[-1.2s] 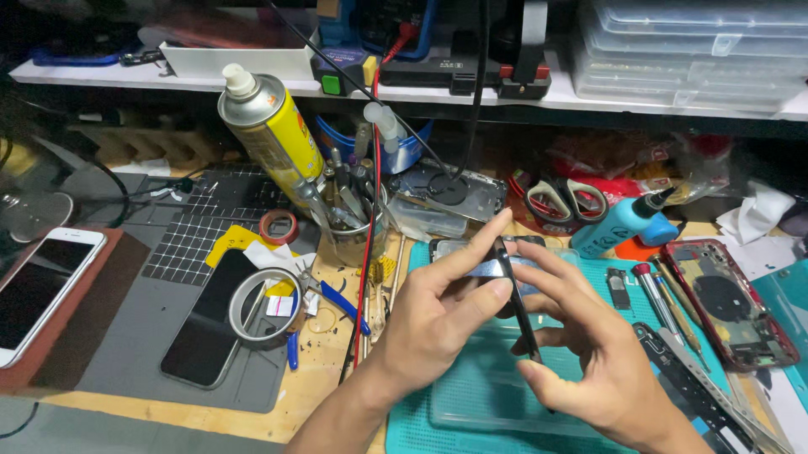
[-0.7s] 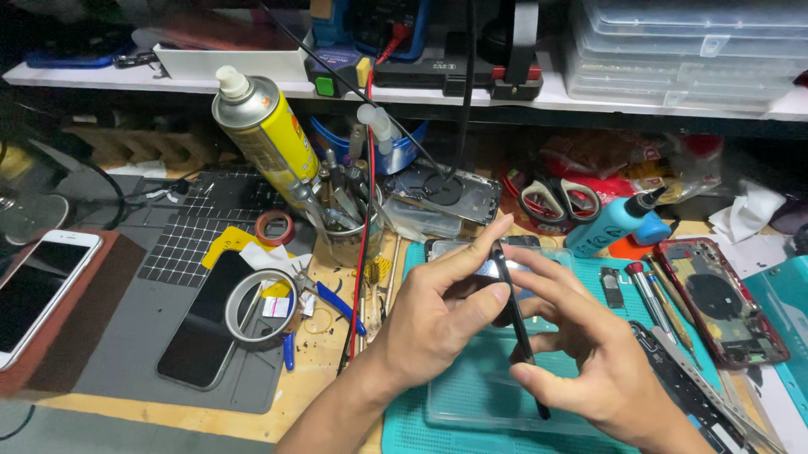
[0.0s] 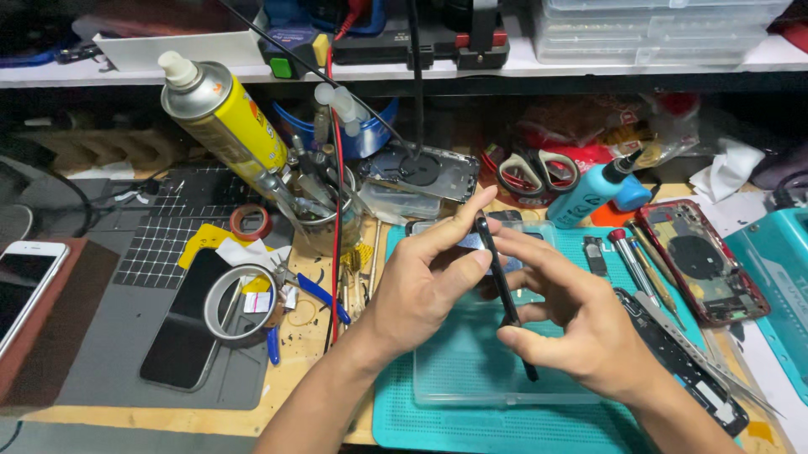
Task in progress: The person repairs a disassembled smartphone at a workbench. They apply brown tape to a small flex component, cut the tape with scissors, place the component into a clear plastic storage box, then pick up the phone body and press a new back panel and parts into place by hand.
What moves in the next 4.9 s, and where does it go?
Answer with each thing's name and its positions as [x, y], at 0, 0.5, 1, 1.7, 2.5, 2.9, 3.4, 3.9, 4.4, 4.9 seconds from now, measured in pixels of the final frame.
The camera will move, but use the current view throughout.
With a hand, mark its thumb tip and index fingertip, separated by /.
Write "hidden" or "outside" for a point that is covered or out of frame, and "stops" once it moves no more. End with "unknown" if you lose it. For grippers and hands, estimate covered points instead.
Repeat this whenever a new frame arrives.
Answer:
black smartphone body with open back: [506, 298] [504, 301] [497, 304] [493, 305] [490, 302] [497, 302] [536, 287] [539, 283] [539, 281] [546, 280]
left hand: [486, 261]/[487, 191] [485, 267]/[488, 196] [476, 268]/[486, 204] [471, 271]/[480, 209] [468, 271]/[479, 207] [476, 268]/[486, 206] [530, 240]/[537, 195] [537, 232]/[538, 193] [542, 232]/[540, 191] [550, 232]/[546, 192]
right hand: [504, 338]/[492, 239] [504, 341]/[491, 248] [496, 344]/[484, 245] [489, 344]/[478, 246] [490, 342]/[475, 253] [496, 339]/[483, 252] [536, 313]/[526, 237] [544, 310]/[531, 240] [543, 308]/[529, 239] [550, 307]/[533, 239]

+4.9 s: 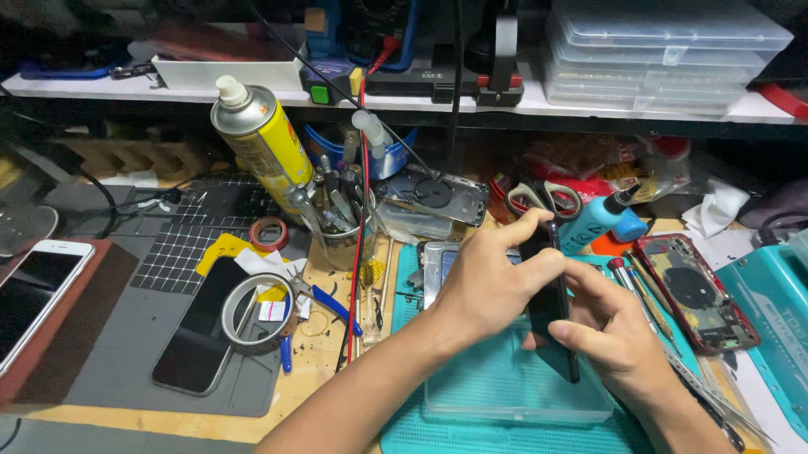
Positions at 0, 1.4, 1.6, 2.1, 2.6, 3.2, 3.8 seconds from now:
black smartphone body with open back: [552, 301] [548, 301] [548, 301] [547, 301] [547, 300] [530, 280] [523, 304]
left hand: [558, 255]/[553, 220] [555, 255]/[552, 225] [555, 253]/[552, 226] [553, 255]/[550, 224] [553, 253]/[550, 224] [539, 285]/[552, 255] [516, 306]/[530, 282]
right hand: [555, 327]/[538, 264] [551, 324]/[536, 264] [551, 323]/[536, 263] [553, 326]/[537, 263] [551, 326]/[536, 263] [517, 320]/[544, 240] [561, 290]/[544, 269]

